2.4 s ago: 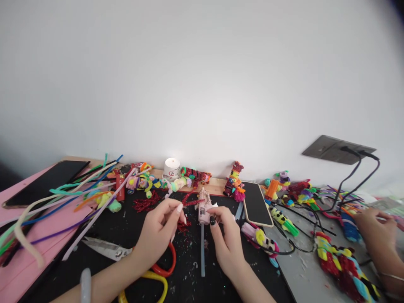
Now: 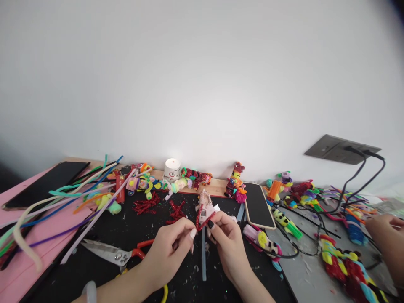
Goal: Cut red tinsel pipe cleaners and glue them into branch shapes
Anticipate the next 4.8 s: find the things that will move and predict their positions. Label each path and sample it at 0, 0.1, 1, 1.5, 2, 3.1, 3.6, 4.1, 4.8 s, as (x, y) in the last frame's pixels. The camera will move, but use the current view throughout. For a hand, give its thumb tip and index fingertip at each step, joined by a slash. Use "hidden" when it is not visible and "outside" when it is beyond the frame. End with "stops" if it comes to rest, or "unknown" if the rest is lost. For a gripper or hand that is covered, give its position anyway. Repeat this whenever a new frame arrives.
red tinsel pipe cleaner piece: (200, 225) (200, 225) (200, 232) stops
left hand: (195, 230)/(194, 244) (194, 227)/(193, 243) (196, 232)/(190, 249) (196, 234)/(189, 250) (195, 232)/(191, 248) stops
right hand: (209, 222)/(211, 229) (209, 222)/(212, 229) (203, 234)/(207, 237) (202, 233)/(207, 237) (205, 229)/(203, 242) (201, 231)/(200, 244) (203, 229)/(199, 241) (203, 231)/(202, 245) (202, 231)/(202, 246)

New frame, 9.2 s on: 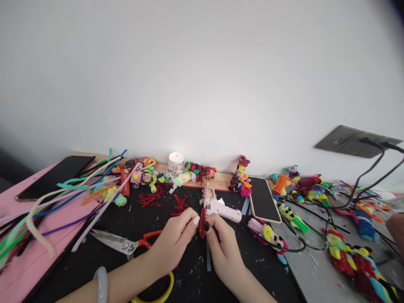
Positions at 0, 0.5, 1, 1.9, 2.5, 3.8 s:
red tinsel pipe cleaner piece: (202, 225) (198, 228) (200, 237) (204, 230) (207, 229) (205, 223)
left hand: (199, 218)/(195, 232) (198, 215)/(194, 231) (200, 225)/(198, 238) (200, 223)/(200, 236) (204, 229)/(199, 243) (203, 223)/(199, 238)

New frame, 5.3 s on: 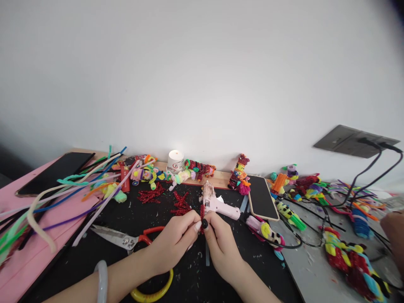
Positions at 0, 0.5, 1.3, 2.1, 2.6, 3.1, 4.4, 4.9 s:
red tinsel pipe cleaner piece: (202, 219) (202, 219) (203, 219) (202, 218) (207, 226) (204, 229) (200, 213) (200, 213)
left hand: (201, 223)/(195, 237) (201, 223)/(193, 238) (201, 223)/(195, 236) (201, 225)/(193, 238) (204, 232)/(194, 243) (200, 231)/(192, 241) (194, 216)/(202, 213) (193, 213)/(201, 212)
right hand: (205, 222)/(203, 234) (205, 223)/(204, 235) (207, 220)/(203, 231) (205, 223)/(203, 236) (215, 214)/(209, 217) (209, 217)/(208, 218) (208, 213)/(207, 210) (208, 214)/(206, 210)

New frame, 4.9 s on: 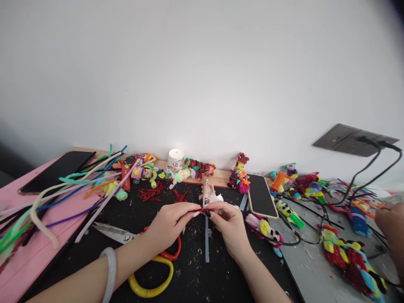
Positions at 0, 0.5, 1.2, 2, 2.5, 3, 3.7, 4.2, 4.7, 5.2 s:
red tinsel pipe cleaner piece: (199, 210) (199, 214) (202, 215) (202, 215) (200, 214) (199, 212) (187, 238) stops
red tinsel pipe cleaner piece: hidden hidden hidden hidden hidden hidden hidden hidden (185, 211) (191, 219)
left hand: (193, 211)/(201, 209) (199, 216)/(201, 216) (195, 214)/(200, 220) (196, 214)/(197, 221) (196, 215)/(196, 218) (185, 200)/(186, 201) (176, 212)/(177, 215) (177, 213)/(180, 213) (177, 211)/(184, 216) (185, 219)/(187, 222)
right hand: (207, 212)/(206, 208) (208, 212)/(207, 210) (207, 211)/(206, 216) (207, 210)/(209, 217) (209, 209)/(212, 212) (210, 208)/(210, 209) (199, 224)/(196, 228) (206, 217)/(201, 218) (207, 217)/(201, 217) (200, 221)/(195, 220)

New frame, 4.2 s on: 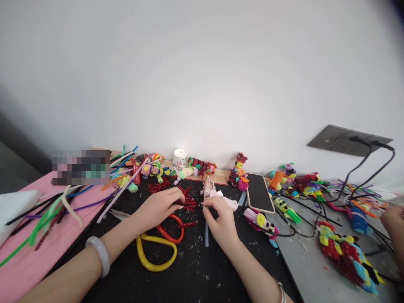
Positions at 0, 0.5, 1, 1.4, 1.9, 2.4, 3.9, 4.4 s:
red tinsel pipe cleaner piece: hidden (188, 202) (193, 208) (194, 207) (194, 209) (196, 209) (187, 191) (185, 187)
left hand: (180, 204)/(183, 205) (181, 201)/(186, 206) (188, 207)/(190, 210) (190, 209)/(193, 206) (189, 209)/(189, 217) (188, 207)/(193, 211) (181, 194)/(182, 199) (177, 192)/(178, 196)
right hand: (206, 207)/(201, 208) (207, 207)/(202, 207) (201, 211)/(196, 209) (204, 210)/(200, 211) (203, 212)/(200, 213) (205, 208)/(204, 215) (222, 206)/(220, 190) (211, 205)/(209, 201)

